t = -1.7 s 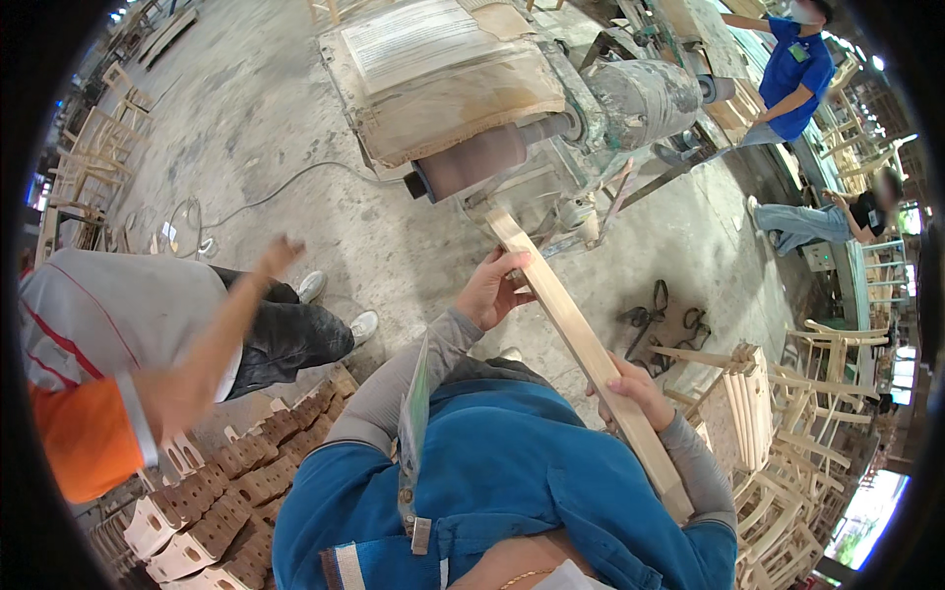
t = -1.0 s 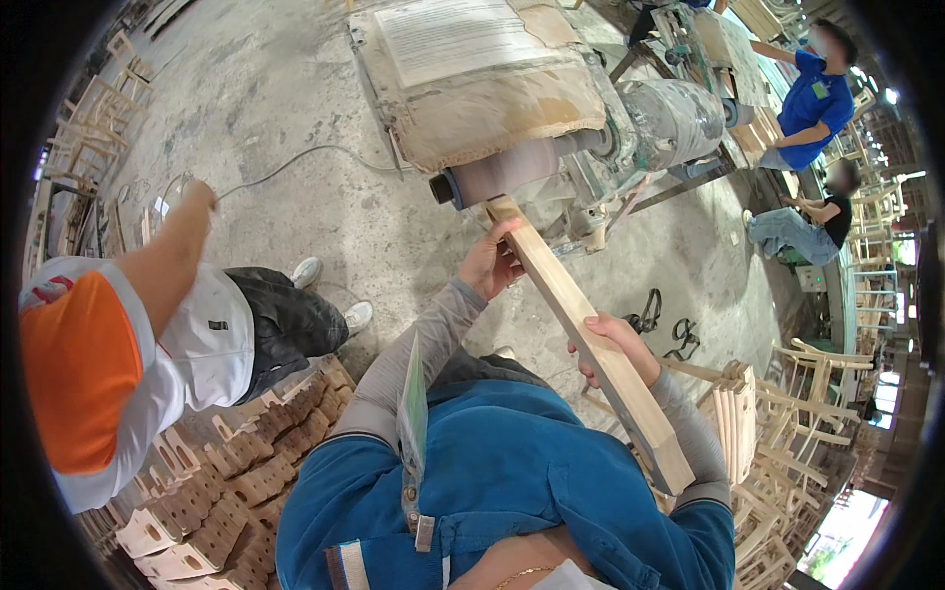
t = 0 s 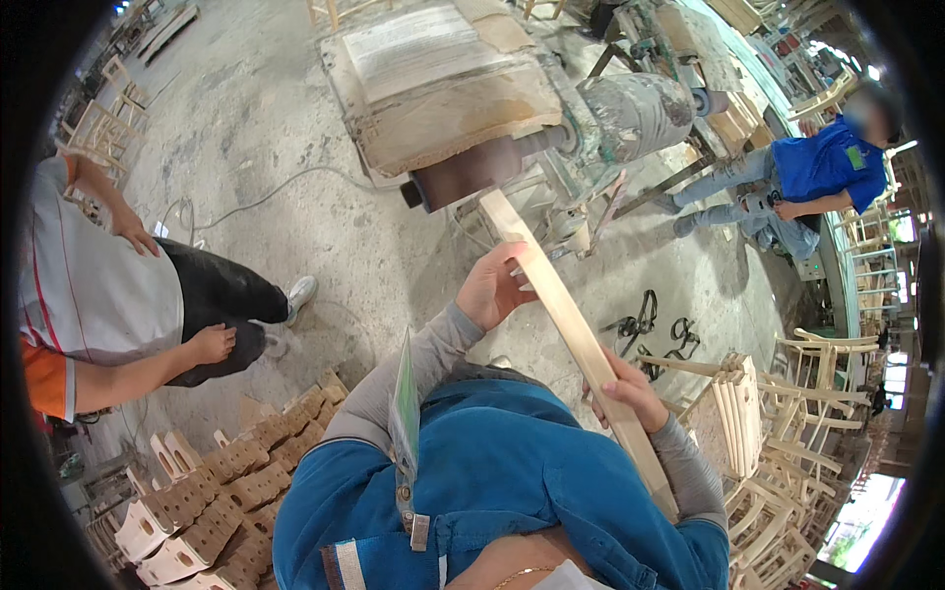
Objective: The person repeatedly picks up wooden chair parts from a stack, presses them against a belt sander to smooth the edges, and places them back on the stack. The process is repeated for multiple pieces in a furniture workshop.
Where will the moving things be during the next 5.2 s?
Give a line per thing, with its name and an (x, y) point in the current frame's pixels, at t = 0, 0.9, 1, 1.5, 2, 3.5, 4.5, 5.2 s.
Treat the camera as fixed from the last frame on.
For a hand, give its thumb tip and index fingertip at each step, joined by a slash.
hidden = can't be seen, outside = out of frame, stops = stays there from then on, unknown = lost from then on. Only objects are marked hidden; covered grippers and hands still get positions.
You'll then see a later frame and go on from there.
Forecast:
curved wooden chair rail: (582, 344) (584, 355) (579, 354) (567, 314) (563, 302) (455, 325) (456, 350) (577, 387)
left hand: (518, 243)/(536, 247) (507, 268)/(529, 264) (505, 264)/(523, 262) (484, 221)/(502, 225) (480, 207)/(496, 213) (396, 308)/(405, 312) (391, 328)/(402, 328) (525, 282)/(530, 296)
right hand: (605, 388)/(593, 346) (606, 402)/(606, 344) (600, 394)/(599, 335) (574, 327)/(571, 289) (565, 305)/(563, 271) (457, 320)/(450, 331) (485, 318)/(474, 333) (590, 376)/(558, 384)

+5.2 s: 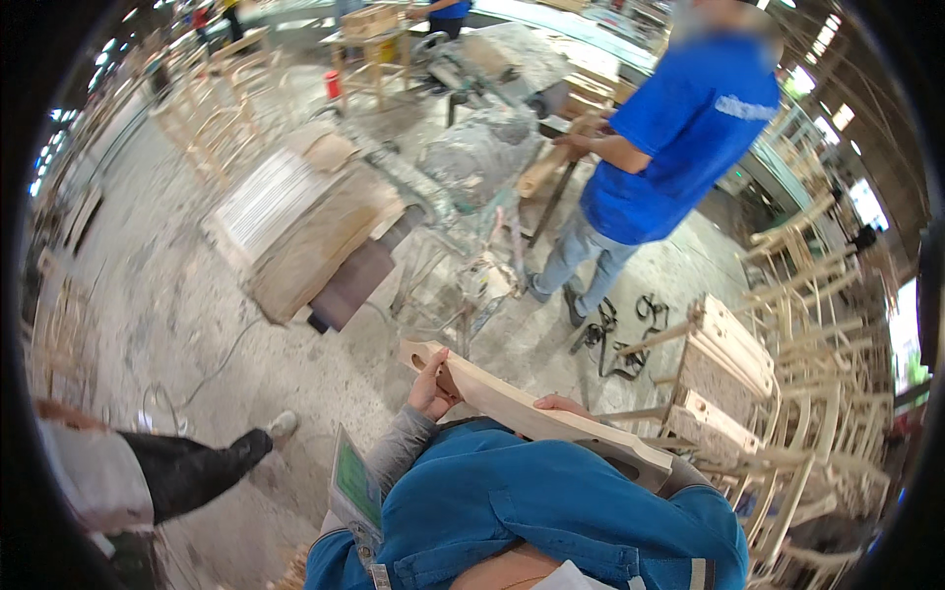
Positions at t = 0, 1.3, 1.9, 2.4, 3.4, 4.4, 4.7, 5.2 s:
curved wooden chair rail: (534, 416) (488, 384) (474, 379) (466, 382) (490, 399) (510, 385) (496, 381) (472, 373)
left hand: (444, 350)/(459, 359) (399, 330)/(414, 336) (381, 318)/(398, 324) (377, 317)/(392, 323) (532, 430)/(547, 376) (443, 338)/(440, 333) (413, 332)/(426, 335) (386, 316)/(406, 323)
right hand: (538, 402)/(516, 422) (499, 366)/(481, 396) (474, 360)/(458, 388) (465, 363)/(450, 391) (561, 435)/(556, 386) (563, 413)/(533, 391) (520, 383)/(502, 384) (479, 369)/(469, 375)

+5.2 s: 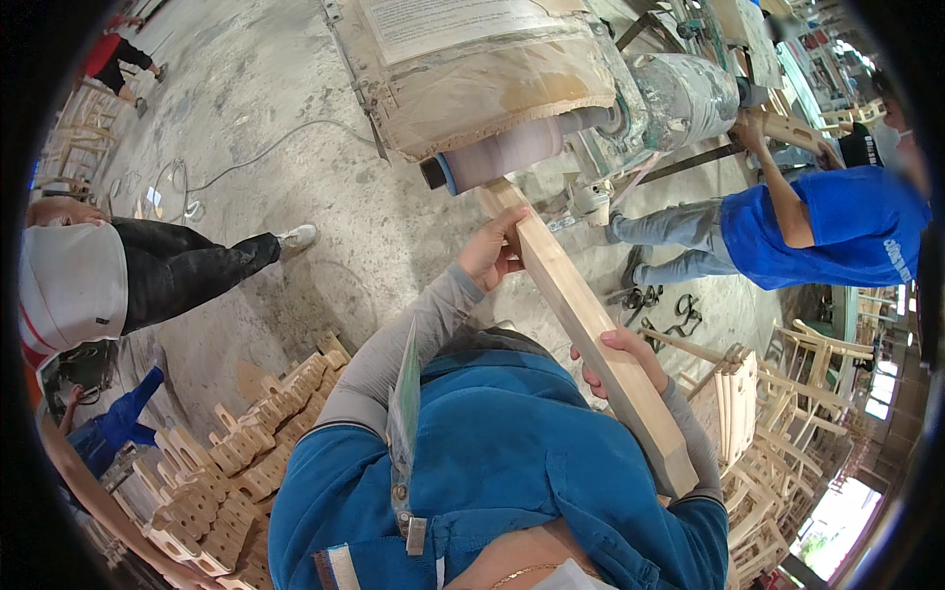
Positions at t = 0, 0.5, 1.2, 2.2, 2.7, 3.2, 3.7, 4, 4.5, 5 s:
curved wooden chair rail: (586, 324) (581, 325) (576, 330) (577, 326) (577, 330) (579, 336) (604, 361) (592, 342) (584, 323) (589, 332)
left hand: (524, 207)/(532, 222) (516, 195)/(525, 210) (512, 198)/(524, 210) (514, 199)/(523, 209) (514, 198)/(525, 204) (519, 207)/(530, 218) (545, 231)/(552, 240) (536, 218)/(544, 231) (526, 196)/(534, 212) (531, 202)/(540, 218)
right hand: (607, 334)/(578, 321) (595, 327)/(567, 316) (587, 335)/(565, 310) (589, 335)/(566, 308) (586, 334)/(568, 312) (594, 348)/(573, 326) (619, 377)/(592, 360) (612, 357)/(585, 335) (599, 332)/(573, 312) (606, 343)/(580, 320)

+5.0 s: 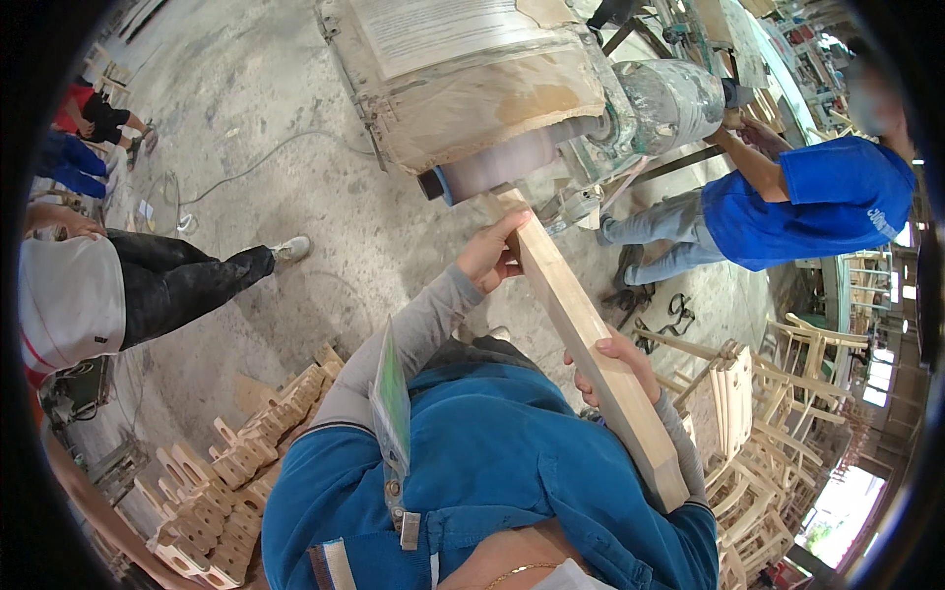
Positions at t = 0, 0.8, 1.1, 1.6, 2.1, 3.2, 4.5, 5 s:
curved wooden chair rail: (585, 333) (618, 364) (617, 358) (595, 340) (583, 318) (582, 330) (581, 449) (641, 485)
left hand: (524, 211)/(533, 225) (568, 264)/(580, 264) (575, 274)/(588, 264) (539, 256)/(548, 253) (508, 217)/(525, 221) (514, 215)/(522, 220) (559, 394)/(606, 349) (619, 477)/(628, 459)
right hand: (602, 344)/(576, 322) (641, 429)/(624, 367) (644, 434)/(631, 371) (611, 379)/(611, 326) (589, 328)/(585, 289) (612, 312)/(558, 324) (593, 419)/(564, 421) (647, 457)/(622, 456)

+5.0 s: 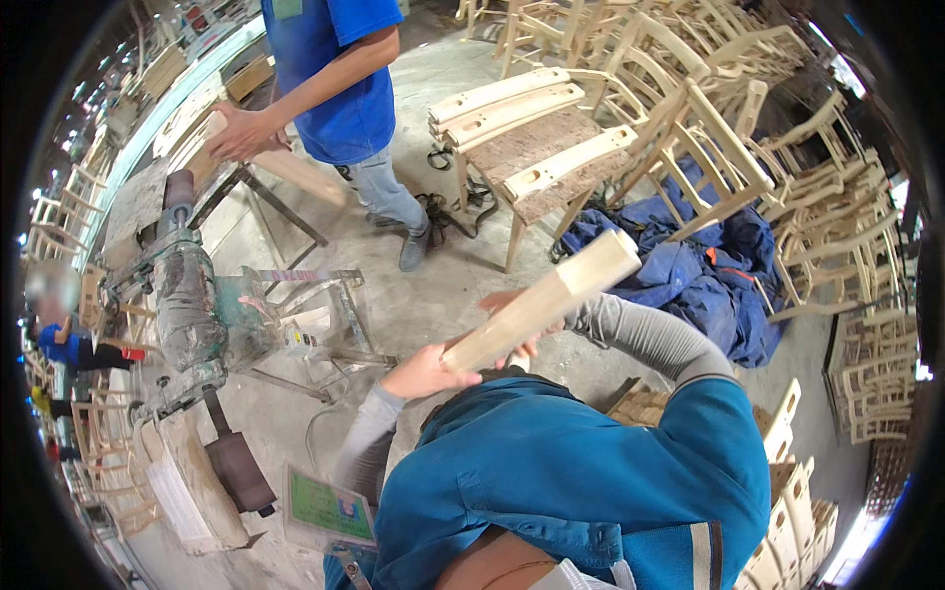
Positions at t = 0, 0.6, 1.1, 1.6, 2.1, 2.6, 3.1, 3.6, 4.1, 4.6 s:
curved wooden chair rail: (524, 316) (525, 222) (531, 217) (500, 173) (413, 196) (357, 275) (406, 259) (468, 331) (472, 306) (458, 337)
left hand: (479, 382)/(478, 347) (523, 277)/(504, 235) (542, 250)/(520, 204) (510, 244)/(478, 170) (436, 218)/(387, 166) (393, 292)/(337, 248) (435, 319)/(366, 251) (486, 334)/(475, 271) (384, 344)/(349, 349) (400, 343)/(394, 338)
right hand: (481, 315)/(480, 350) (537, 228)/(524, 200) (546, 187)/(538, 175) (540, 159)/(509, 115) (544, 250)/(485, 185) (509, 271)/(425, 232) (489, 264)/(416, 206) (567, 297)/(509, 271) (566, 313)/(517, 289) (550, 323)/(503, 311)

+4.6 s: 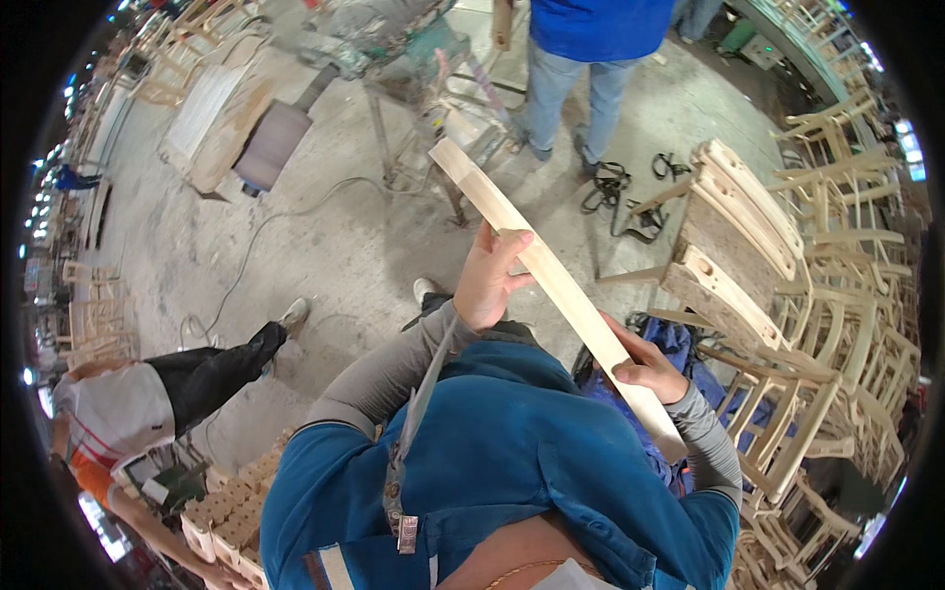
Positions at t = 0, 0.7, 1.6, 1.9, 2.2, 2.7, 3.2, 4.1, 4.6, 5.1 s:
curved wooden chair rail: (558, 289) (390, 236) (357, 178) (354, 174) (351, 171) (346, 175) (339, 181) (340, 201) (378, 218) (371, 208)
left hand: (524, 234)/(520, 223) (333, 214)/(364, 210) (317, 185)/(325, 171) (316, 182)/(326, 167) (311, 180)/(322, 165) (312, 179)/(323, 163) (309, 180)/(315, 162) (306, 192)/(317, 174) (316, 197)/(347, 190) (328, 193)/(346, 184)
right hand: (617, 375)/(598, 318) (397, 215)/(392, 254) (314, 146)/(318, 178) (305, 147)/(316, 178) (305, 145)/(317, 176) (296, 145)/(312, 176) (295, 153)/(313, 184) (312, 174)/(324, 211) (406, 218)/(426, 230) (394, 205)/(416, 217)

